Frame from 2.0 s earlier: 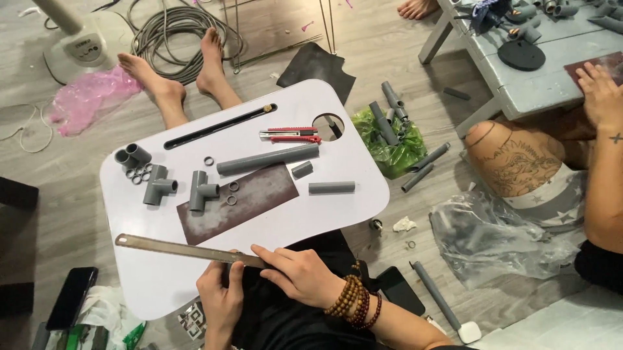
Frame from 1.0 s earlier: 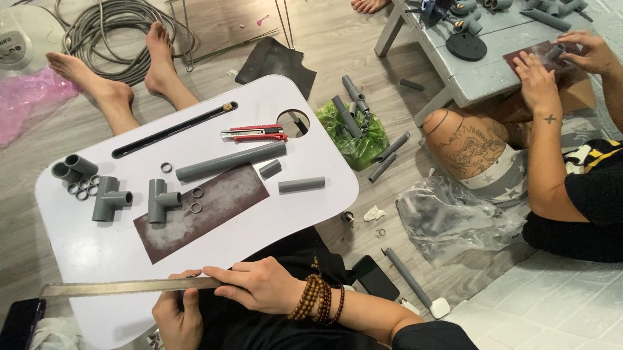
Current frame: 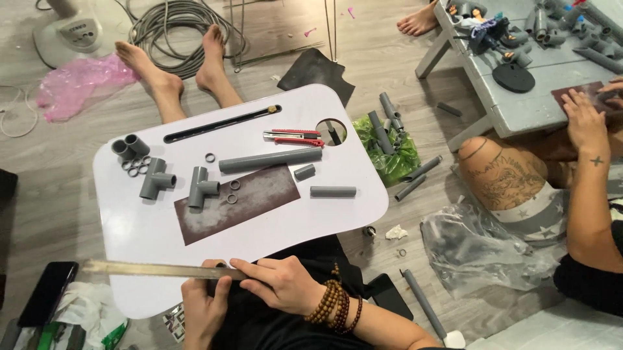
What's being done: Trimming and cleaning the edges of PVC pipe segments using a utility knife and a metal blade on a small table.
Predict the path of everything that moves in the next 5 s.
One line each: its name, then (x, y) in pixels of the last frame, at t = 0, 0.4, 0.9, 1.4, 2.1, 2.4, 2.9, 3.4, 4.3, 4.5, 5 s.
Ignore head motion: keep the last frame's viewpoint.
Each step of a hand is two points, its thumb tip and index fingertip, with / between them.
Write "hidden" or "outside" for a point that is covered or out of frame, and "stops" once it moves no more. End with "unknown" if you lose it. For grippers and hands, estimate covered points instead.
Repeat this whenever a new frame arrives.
metal saw blade with black handle: (170, 271) (172, 280) (167, 299) (185, 261) (182, 262) (183, 259) (171, 265) (183, 254) (227, 257) (230, 250) (219, 251)
short gray PVC pipe segment: (215, 278) (217, 285) (219, 288) (223, 282) (226, 280) (226, 276) (211, 274) (195, 276) (205, 270) stops
left hand: (231, 275)/(230, 272) (234, 281)/(230, 274) (242, 289)/(240, 287) (237, 274)/(233, 267) (240, 272)/(235, 269) (238, 275)/(232, 262) (205, 273)/(208, 264) (207, 272)/(195, 265) (218, 269)/(204, 256) (218, 267)/(206, 255) (219, 262)/(210, 254)
right hand: (244, 283)/(232, 264) (244, 287)/(232, 267) (246, 292)/(229, 275) (246, 285)/(235, 262) (248, 281)/(236, 261) (250, 278)/(240, 258) (250, 280)/(239, 260) (252, 279)/(242, 259) (268, 288)/(250, 261) (276, 289)/(255, 263) (269, 291)/(243, 263)

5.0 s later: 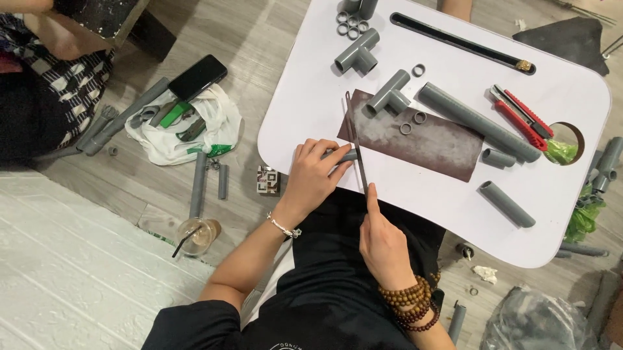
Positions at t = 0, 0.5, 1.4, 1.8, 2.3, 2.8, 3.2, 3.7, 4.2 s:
metal saw blade with black handle: (358, 151) (356, 139) (357, 158) (360, 153) (367, 154) (382, 156) (377, 139) stops
short gray PVC pipe segment: (339, 156) (339, 154) (338, 156) (342, 156) (345, 149) (336, 143) (333, 147) (338, 148) (339, 147)
left hand: (352, 161)/(350, 147) (352, 161)/(350, 147) (352, 160)/(348, 148) (354, 164)/(351, 150) (353, 153)/(354, 137) (342, 145)/(340, 131) (341, 148)/(339, 135) (346, 149)/(344, 134) (348, 149)/(345, 134)
right hand: (369, 218)/(371, 180) (367, 211)/(365, 172) (370, 226)/(367, 189) (368, 221)/(369, 184) (376, 234)/(385, 196) (389, 240)/(396, 203) (383, 210)/(386, 176) (382, 213)/(390, 180) (381, 212)/(392, 177)

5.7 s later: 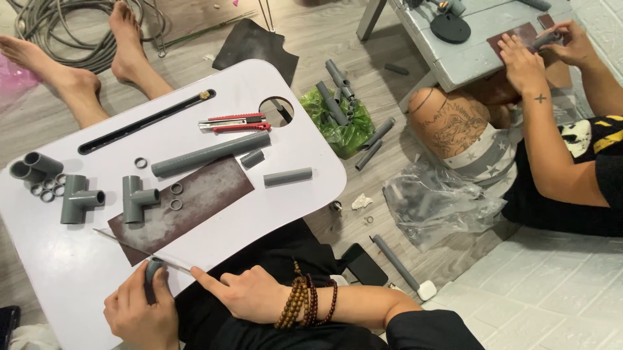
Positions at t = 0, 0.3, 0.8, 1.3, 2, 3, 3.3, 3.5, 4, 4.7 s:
metal saw blade with black handle: (152, 255) (157, 260) (144, 240) (148, 255) (148, 248) (153, 280) (143, 261) (151, 254) (178, 238) (377, 91)
short gray PVC pipe segment: (153, 279) (165, 277) (151, 259) (159, 263) (173, 268) (190, 276) (179, 270) (177, 268) (192, 261) (194, 263)
left hand: (164, 269)/(148, 266) (175, 270)/(159, 264) (164, 260)/(147, 248) (194, 281)/(163, 256) (155, 271)/(183, 263) (173, 271)/(198, 274) (163, 267)/(191, 264) (167, 264)/(187, 257) (197, 260)/(196, 246) (209, 254)/(195, 239)
right hand: (224, 290)/(194, 264) (225, 285)/(193, 260) (223, 274)/(192, 258) (228, 271)/(208, 253) (228, 266)/(209, 247) (232, 279)/(216, 257) (231, 278)/(215, 256) (236, 274)/(220, 249) (241, 264)/(224, 239) (350, 139)/(344, 124)

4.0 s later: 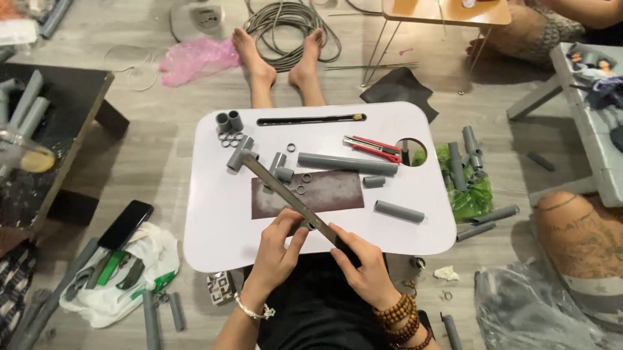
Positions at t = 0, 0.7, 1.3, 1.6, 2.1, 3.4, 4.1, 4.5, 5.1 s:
metal saw blade with black handle: (297, 204) (536, 163) (283, 202) (284, 207) (284, 230) (286, 227) (287, 233) (289, 240) (292, 244)
short gray PVC pipe segment: (302, 227) (295, 230) (287, 224) (294, 227) (296, 237) (292, 241) (295, 245) (297, 253) (299, 257)
left hand: (307, 229)/(309, 217) (307, 230)/(304, 212) (300, 228)/(302, 211) (309, 242)/(311, 212) (316, 242)/(317, 220) (309, 239)/(310, 238) (311, 245)/(306, 250) (315, 246)/(301, 261) (325, 254)/(299, 268)
right hand: (332, 252)/(330, 224) (481, 195)/(481, 179) (336, 234)/(332, 221) (335, 236)/(331, 219) (331, 247)/(325, 229) (328, 248)/(326, 226) (329, 252)/(327, 231) (331, 254)/(326, 233) (335, 258)/(332, 237)

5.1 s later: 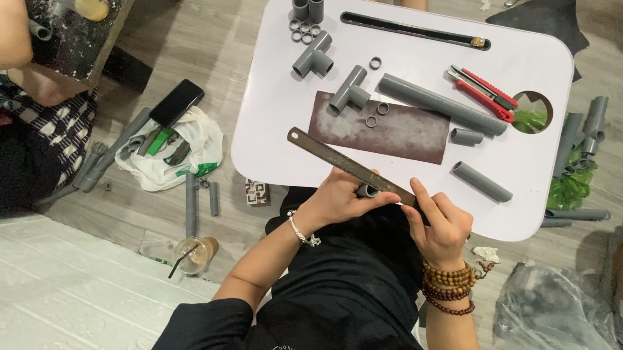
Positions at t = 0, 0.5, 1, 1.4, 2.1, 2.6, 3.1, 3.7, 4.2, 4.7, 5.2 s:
metal saw blade with black handle: (357, 171) (347, 181) (350, 174) (396, 145) (339, 192) (342, 187) (353, 166) (476, 129) (516, 136) (392, 142) (359, 134)
short gray PVC pipe segment: (365, 191) (368, 189) (368, 189) (364, 178) (371, 189) (370, 190) (368, 191) (358, 163) (356, 145) (345, 143) (348, 140)
left hand: (398, 198)/(361, 202) (396, 199)/(363, 201) (397, 194)/(369, 200) (397, 195)/(370, 183) (399, 234)/(375, 188) (400, 228)/(372, 190) (398, 218)/(369, 193) (374, 166)/(379, 149) (363, 157)/(370, 135) (357, 149)/(355, 128) (359, 147)/(353, 125)
right hand: (404, 202)/(407, 178) (400, 205)/(404, 179) (401, 206)/(409, 178) (421, 197)/(432, 172) (396, 218)/(400, 192) (394, 215)/(395, 190) (400, 209)/(408, 187) (445, 201)/(443, 181) (453, 217)/(462, 195) (403, 214)/(401, 189) (395, 207)/(395, 176)

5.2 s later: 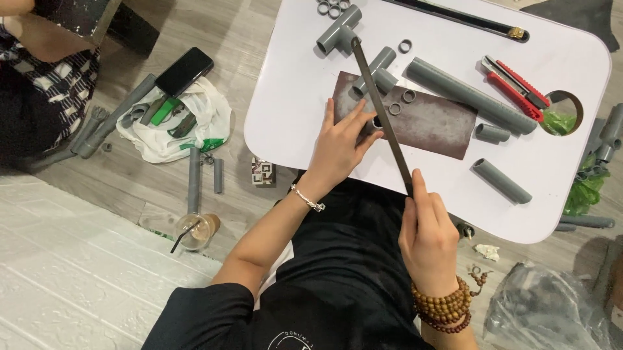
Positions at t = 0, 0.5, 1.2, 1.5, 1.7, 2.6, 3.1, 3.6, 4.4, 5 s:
metal saw blade with black handle: (385, 122) (382, 121) (389, 125) (458, 108) (402, 118) (389, 123) (405, 125) (401, 127) stops
short gray PVC pipe segment: (369, 127) (369, 127) (370, 129) (372, 128) (371, 128) (372, 140) (373, 144) (379, 155) stops
left hand: (380, 136)/(377, 112) (381, 135)/(374, 115) (380, 137)/(375, 120) (380, 136)/(375, 118) (383, 136)/(374, 120) (389, 147)/(373, 131) (384, 148)/(381, 131) (388, 161)/(386, 146) (390, 163)/(387, 149) (390, 166)/(387, 150)
right hand: (415, 201)/(420, 170) (409, 200)/(415, 168) (416, 203)/(422, 171) (442, 205)/(462, 174) (417, 201)/(427, 172) (411, 196)/(415, 166) (417, 203)/(428, 172) (413, 208)/(424, 177) (412, 205)/(420, 175) (404, 215)/(415, 181)

